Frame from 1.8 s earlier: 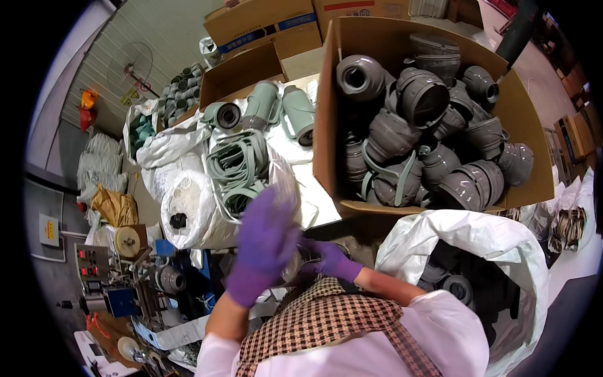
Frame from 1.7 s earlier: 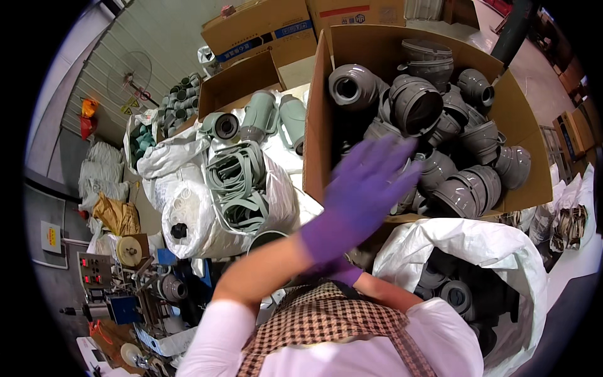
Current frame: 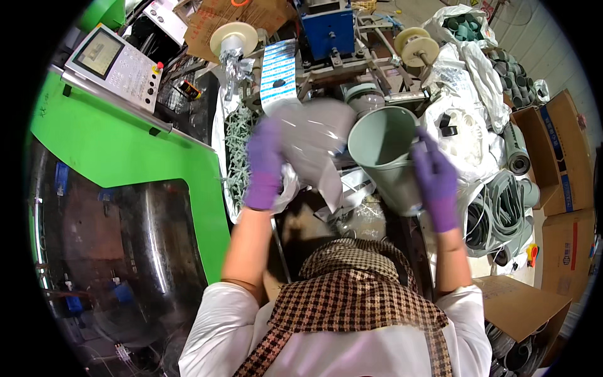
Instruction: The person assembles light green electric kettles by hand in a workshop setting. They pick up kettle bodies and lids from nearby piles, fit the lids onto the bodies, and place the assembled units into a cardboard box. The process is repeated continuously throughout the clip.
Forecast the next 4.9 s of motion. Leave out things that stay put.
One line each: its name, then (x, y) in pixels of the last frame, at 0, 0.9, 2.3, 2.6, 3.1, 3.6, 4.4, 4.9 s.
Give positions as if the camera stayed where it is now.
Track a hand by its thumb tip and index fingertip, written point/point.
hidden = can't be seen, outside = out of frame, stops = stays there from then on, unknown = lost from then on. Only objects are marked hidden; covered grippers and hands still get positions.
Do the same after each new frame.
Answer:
light green kettle body: (389, 160) (431, 224) (455, 286) (459, 293) (467, 291) (436, 273) (405, 229) (446, 225)
glossy grey kettle lid: (314, 137) (453, 153) hidden hidden hidden hidden hidden hidden
glossy grey kettle lid: hidden hidden hidden hidden hidden (497, 223) (439, 157) (469, 159)
left hand: (278, 126)/(280, 115) (465, 114)/(463, 93) (559, 302)/(562, 304) (527, 322)/(546, 307) unknown
right hand: (415, 150)/(417, 130) (472, 182)/(464, 149) (489, 298)/(484, 288) (505, 287)/(496, 278) (501, 295)/(499, 284) (502, 248)/(497, 232) (460, 198)/(463, 167) (487, 183)/(480, 161)

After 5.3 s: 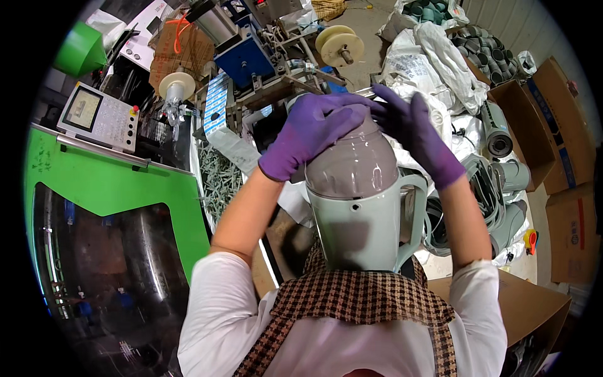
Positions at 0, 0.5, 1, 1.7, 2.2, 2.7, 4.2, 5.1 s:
light green kettle body: (358, 229) (304, 222) (277, 221) (264, 210) (306, 134) (310, 114) (277, 112) (277, 112)
glossy grey kettle lid: (351, 160) (297, 164) (259, 166) (247, 272) (310, 177) (317, 144) (282, 126) (282, 126)
light green kettle body with logo: (298, 103) (298, 103) (298, 103) (315, 120) (344, 210) (347, 204) (361, 211) (318, 237)
glossy grey kettle lid: hidden hidden (278, 116) (326, 147) (391, 226) (396, 218) (359, 131) (328, 173)
left hand: (361, 112)/(366, 107) (299, 124)/(307, 109) (239, 146)/(253, 127) (253, 273)/(237, 256) (313, 184)/(288, 169) (316, 151)/(308, 134) (332, 90)/(347, 75) (328, 138)/(333, 138)
right hand: (408, 95)/(372, 89) (301, 137)/(300, 106) (260, 123)/(255, 145) (330, 156)/(342, 138) (406, 229)/(401, 206) (410, 216)/(405, 195) (357, 108)/(358, 99) (321, 140)/(332, 135)

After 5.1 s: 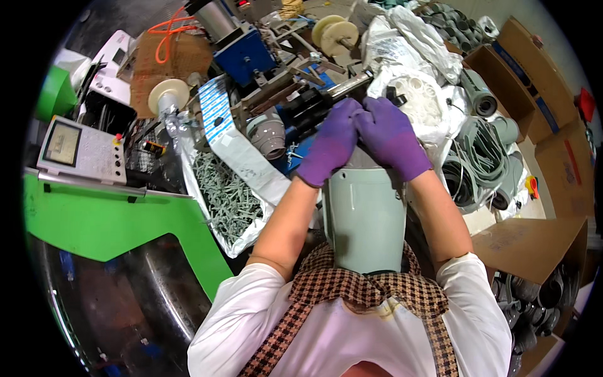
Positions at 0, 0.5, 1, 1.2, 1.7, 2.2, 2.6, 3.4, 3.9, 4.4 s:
light green kettle body with logo: (366, 220) (342, 187) (408, 170) (423, 164) (429, 154) (376, 177) (364, 196) (343, 261) (351, 247) (415, 210)
glossy grey kettle lid: (365, 151) (314, 109) (404, 99) (424, 93) (411, 82) (360, 98) (371, 119) (354, 134) (356, 148) (434, 135)
light green arched handle: hidden hidden (495, 122) (464, 61) (425, 26) (370, 38) (371, 29) (371, 214) (344, 64) (409, 264)
left hand: (362, 115)/(364, 116) (302, 85)/(317, 87) (392, 65)/(396, 77) (413, 67)/(411, 66) (372, 34)/(392, 46) (330, 55)/(353, 65) (342, 131)/(356, 124) (326, 233)/(342, 197) (327, 106)/(341, 88) (412, 107)/(411, 106)
right hand: (357, 117)/(363, 113) (468, 181)/(475, 171) (493, 153)/(497, 150) (448, 139)/(456, 120) (471, 62)/(450, 55) (410, 63)/(395, 64) (408, 103)/(404, 94) (409, 183)/(403, 178) (391, 186)/(388, 151) (522, 207)/(486, 178)

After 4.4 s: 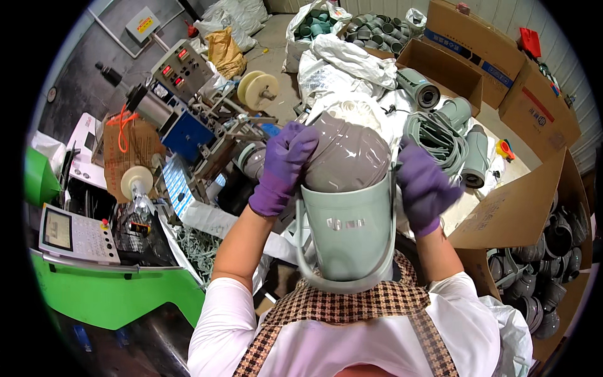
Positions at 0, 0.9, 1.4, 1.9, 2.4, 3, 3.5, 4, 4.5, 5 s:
light green kettle body with logo: (349, 231) (466, 110) (400, 153) (388, 163) (390, 176) (402, 180) (393, 174) (377, 170) (386, 172) (360, 184)
glossy grey kettle lid: (346, 156) (376, 123) (317, 49) (363, 86) (376, 107) (396, 121) (388, 110) (362, 105) (373, 113) (334, 124)
left hand: (314, 139)/(315, 138) (336, 132)/(338, 118) (267, 31)/(279, 26) (350, 54)/(352, 58) (378, 74)/(378, 74) (403, 77)/(401, 86) (380, 77)/(391, 81) (368, 76)/(362, 81) (358, 92)/(361, 90) (318, 104)/(320, 106)
right hand: (460, 187)/(405, 177) (475, 97)/(484, 84) (427, 99)/(413, 93) (419, 77)/(396, 88) (423, 87)/(402, 81) (403, 95)/(396, 84) (408, 70)/(378, 77) (413, 108)/(390, 109) (374, 141)/(364, 135) (453, 143)/(445, 138)

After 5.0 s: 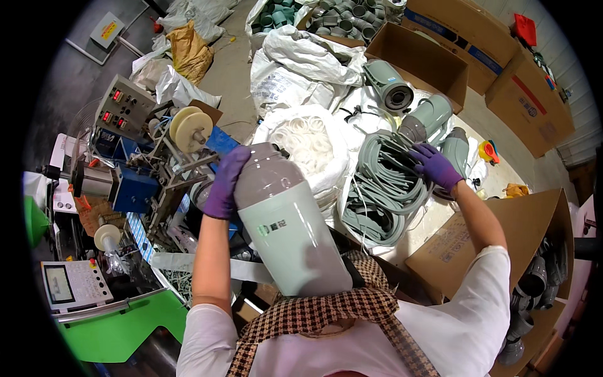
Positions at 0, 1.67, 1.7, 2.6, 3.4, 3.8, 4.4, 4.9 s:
light green kettle body with logo: (295, 243) (234, 320) (232, 323) (317, 325) (317, 280) (253, 290) (304, 188) (319, 115)
glossy grey kettle lid: (265, 175) (239, 255) (240, 260) (323, 273) (234, 262) (193, 281) (270, 114) hidden
light green arched handle: hidden (202, 193) (202, 198) (313, 333) (324, 280) (274, 281) (325, 203) hidden
dark grey round kettle base: hidden hidden hidden outside (422, 370) (318, 317) (339, 230) (318, 148)
left hand: (242, 156)/(249, 151) (201, 277)/(212, 242) (201, 280)/(212, 247) (331, 268)/(348, 250) (225, 259)/(234, 247) (187, 255)/(194, 247) (168, 195)/(175, 157) (133, 324)/(126, 321)
right hand: (420, 167)/(411, 162) (285, 242)/(278, 205) (284, 249)/(278, 212) outside (414, 376)/(440, 359) (324, 331)/(337, 299) (354, 194)/(341, 183) (299, 161)/(300, 161)

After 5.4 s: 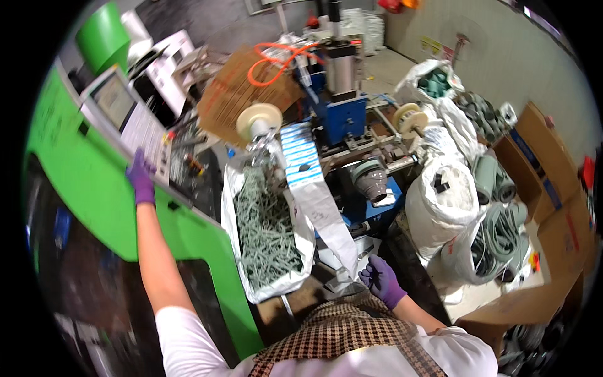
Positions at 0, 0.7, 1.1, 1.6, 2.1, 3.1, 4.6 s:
green sliding machine door with window: (122, 259) hidden hidden hidden hidden (123, 307) (156, 279)
light green kettle body: hidden hidden hidden (95, 360) hidden (309, 263) (416, 247)
light green plastic sprue: hidden hidden hidden hidden (84, 329) (331, 254) (156, 302)
left hand: (138, 150)/(142, 147) (138, 321)/(142, 328) unknown
right hand: (372, 257)/(372, 265) (281, 298)/(278, 301) (187, 350)/(187, 350) (86, 331)/(84, 325) (85, 342)/(85, 341) (347, 282)/(340, 274) (454, 239)/(456, 231)

